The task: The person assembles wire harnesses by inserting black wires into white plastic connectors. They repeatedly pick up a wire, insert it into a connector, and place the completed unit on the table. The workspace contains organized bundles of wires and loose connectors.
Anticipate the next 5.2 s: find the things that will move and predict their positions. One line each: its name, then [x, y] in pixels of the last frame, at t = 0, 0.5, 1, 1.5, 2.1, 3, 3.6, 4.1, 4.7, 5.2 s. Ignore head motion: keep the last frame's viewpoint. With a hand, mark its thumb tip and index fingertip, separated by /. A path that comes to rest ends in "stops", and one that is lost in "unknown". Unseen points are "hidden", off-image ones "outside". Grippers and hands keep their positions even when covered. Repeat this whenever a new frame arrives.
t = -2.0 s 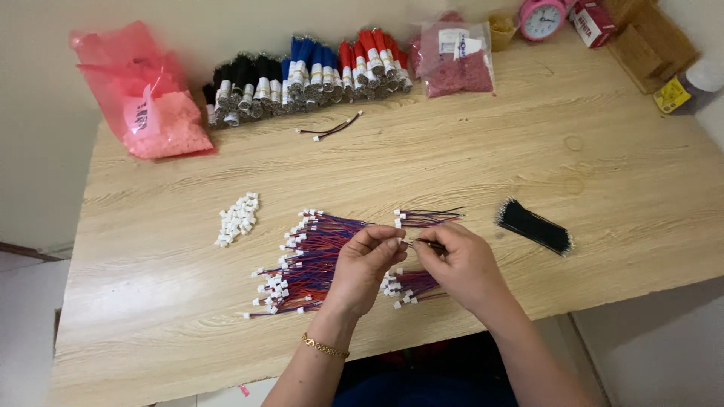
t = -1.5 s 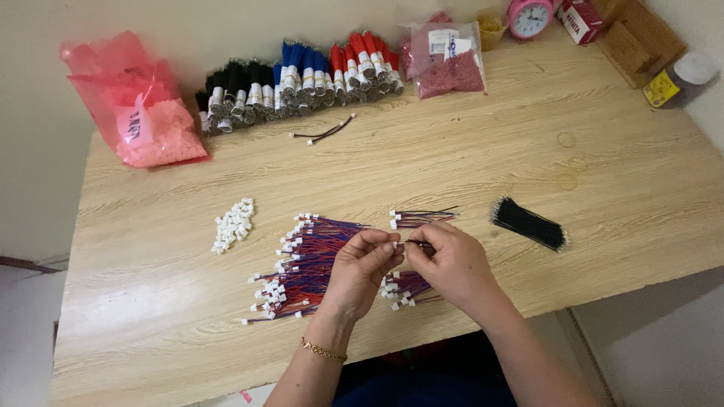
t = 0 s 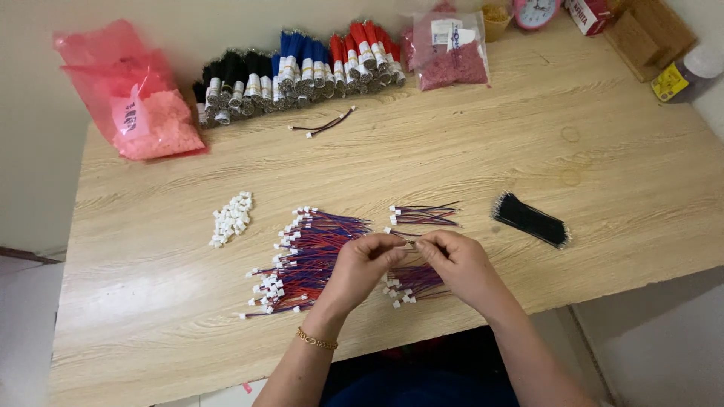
red and blue wire harness with white connector: [405, 248] [403, 246] [402, 243] [398, 241] [398, 242] [404, 214] hidden hidden hidden hidden
left hand: [405, 254]/[405, 240] [403, 245]/[403, 243] [395, 244]/[402, 237] [393, 243]/[394, 229] [393, 242]/[394, 229] [389, 269]/[392, 260] [395, 251]/[395, 237] [392, 245]/[395, 235] stops
right hand: [421, 244]/[414, 246] [418, 242]/[413, 245] [421, 241]/[419, 238] [412, 242]/[414, 240] [412, 241]/[412, 241] [417, 225]/[415, 221] [410, 240]/[403, 235] [410, 243]/[409, 244] stops

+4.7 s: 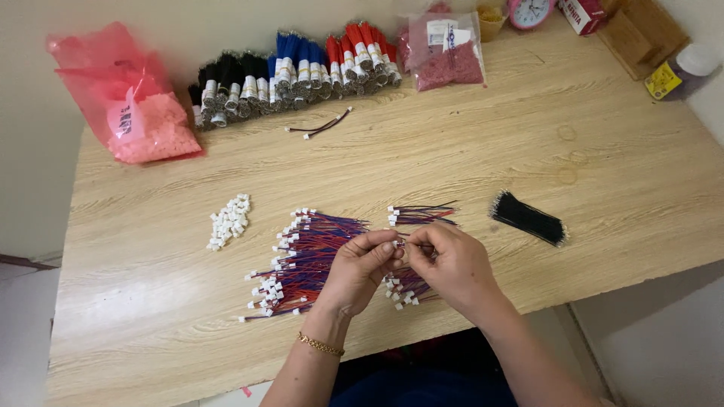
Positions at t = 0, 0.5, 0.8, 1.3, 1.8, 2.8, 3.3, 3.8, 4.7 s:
red and blue wire harness with white connector: [396, 244] [399, 242] [414, 225] hidden hidden hidden hidden hidden hidden
small bunch of black wires: hidden hidden hidden hidden [542, 178] [422, 248] [428, 249] [430, 248] [421, 246]
left hand: [393, 246]/[396, 236] [397, 244]/[399, 235] [400, 227]/[402, 216] [407, 245]/[408, 228] [390, 268]/[386, 274] [402, 257]/[401, 245] [403, 252]/[405, 245] [392, 239]/[395, 235] [391, 240]/[396, 247]
right hand: [409, 246]/[411, 248] [405, 245]/[409, 245] [439, 223]/[439, 215] [515, 215]/[521, 208] [544, 185]/[545, 187] [419, 253]/[415, 252] [411, 255]/[411, 250] [421, 250]/[419, 238] [408, 249]/[413, 246]

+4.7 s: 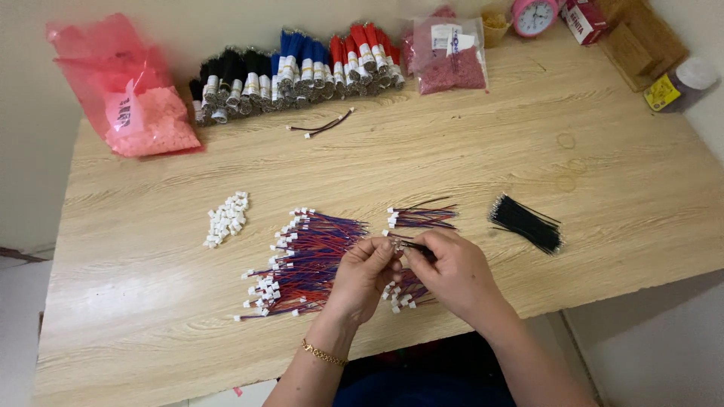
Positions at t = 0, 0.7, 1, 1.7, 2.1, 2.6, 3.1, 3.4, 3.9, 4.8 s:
red and blue wire harness with white connector: [397, 245] [408, 220] hidden hidden hidden hidden hidden hidden hidden hidden
red and blue wire harness with white connector: hidden hidden hidden [394, 259] [402, 246] [401, 248] [400, 246] [399, 245] [395, 247] [404, 235]
small bunch of black wires: [421, 249] [438, 218] [481, 214] [427, 237] [420, 243] [427, 248] [430, 249] [426, 248] [425, 249] [423, 233]
left hand: [390, 242]/[395, 248] [401, 219]/[400, 222] [390, 242]/[384, 221] [373, 266]/[383, 261] [390, 255]/[399, 243] [402, 251]/[400, 246] [394, 250]/[394, 240] [391, 248]/[394, 236] [392, 250]/[394, 239] [401, 242]/[400, 229]
right hand: [408, 251]/[413, 248] [440, 218]/[436, 219] [479, 217]/[479, 217] [426, 241]/[420, 245] [416, 249]/[411, 248] [411, 250]/[405, 247] [411, 246]/[409, 245] [408, 251]/[409, 246] [406, 248]/[409, 245] [418, 238]/[416, 233]

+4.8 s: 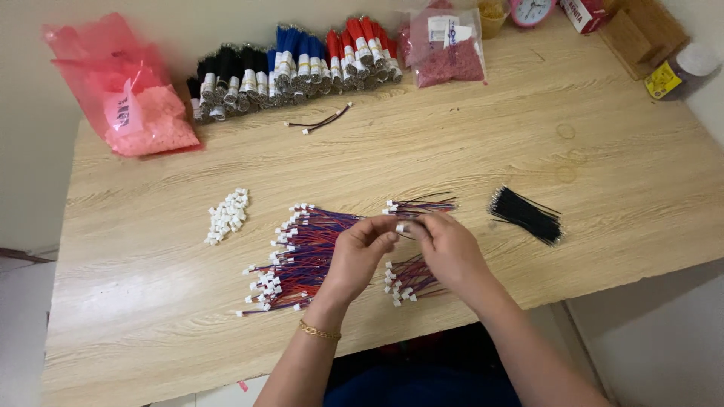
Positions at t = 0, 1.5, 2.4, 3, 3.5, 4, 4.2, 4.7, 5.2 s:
red and blue wire harness with white connector: hidden [402, 248] [400, 241] [398, 243] [398, 246] [402, 241] [407, 221] hidden hidden
small bunch of black wires: [421, 226] [418, 247] [433, 240] [432, 243] [426, 249] [424, 243] [444, 209] [446, 237] [443, 242]
left hand: [399, 236]/[399, 223] [398, 245]/[400, 242] [394, 241]/[398, 232] [391, 242]/[399, 237] [396, 245]/[401, 239] [399, 242]/[404, 237] [392, 222]/[395, 217] [391, 275]/[394, 265] [395, 266]/[395, 260]
right hand: [416, 231]/[414, 227] [415, 254]/[411, 253] [414, 243]/[414, 241] [412, 247]/[415, 247] [410, 249]/[418, 250] [410, 244]/[413, 239] [440, 217]/[435, 216] [433, 235]/[429, 233] [428, 245]/[426, 240]

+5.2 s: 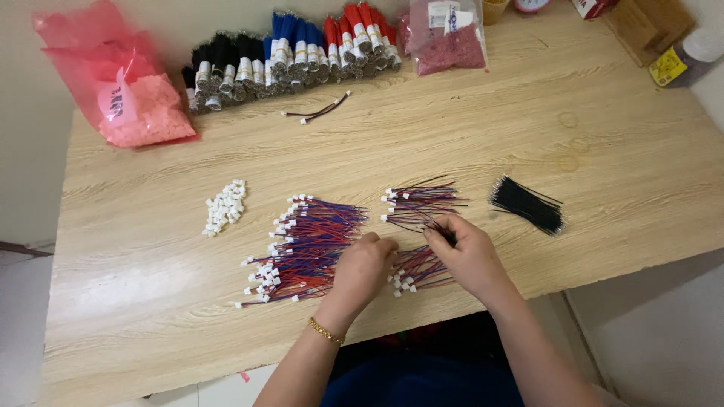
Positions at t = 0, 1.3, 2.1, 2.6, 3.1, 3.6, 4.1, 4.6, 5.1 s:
red and blue wire harness with white connector: hidden [392, 226] [398, 227] [409, 214] hidden hidden hidden hidden hidden
small bunch of black wires: [443, 233] [428, 232] [420, 227] [436, 201] [433, 234] [425, 237] [428, 233] [423, 234] [419, 234]
left hand: [395, 258]/[395, 252] [387, 228]/[388, 211] [393, 229]/[393, 215] [398, 215]/[396, 202] [394, 269]/[394, 260] [401, 240]/[402, 232] [392, 237]/[400, 229] stops
right hand: [429, 235]/[426, 231] [411, 232]/[411, 227] [405, 226]/[409, 222] [431, 204]/[430, 202] [423, 232]/[418, 228] [416, 242]/[413, 239] [412, 235]/[412, 227] [407, 236]/[413, 234] [409, 238]/[416, 237]

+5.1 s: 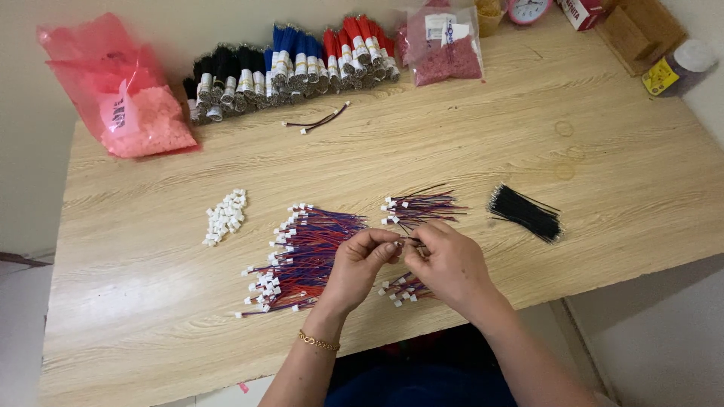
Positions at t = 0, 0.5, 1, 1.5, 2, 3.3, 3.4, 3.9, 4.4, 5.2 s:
red and blue wire harness with white connector: [398, 244] [402, 240] [408, 229] hidden hidden hidden hidden hidden hidden hidden
small bunch of black wires: [417, 243] [420, 239] [427, 221] [436, 241] [426, 245] [429, 245] [431, 246] [429, 246] [427, 244] [441, 225]
left hand: [394, 246]/[398, 234] [397, 243]/[400, 233] [395, 236]/[400, 227] [391, 288]/[388, 281] [398, 248]/[399, 240] [395, 242]/[401, 232] [393, 243]/[398, 233] [396, 245]/[400, 238] [405, 246]/[407, 241] [390, 298]/[389, 282]
right hand: [408, 247]/[415, 246] [409, 242]/[413, 239] [425, 222]/[420, 220] [420, 240]/[420, 236] [418, 247]/[414, 243] [412, 245]/[412, 241] [411, 248]/[412, 243] [413, 248]/[412, 249] [418, 244]/[417, 246] [441, 230]/[439, 228]

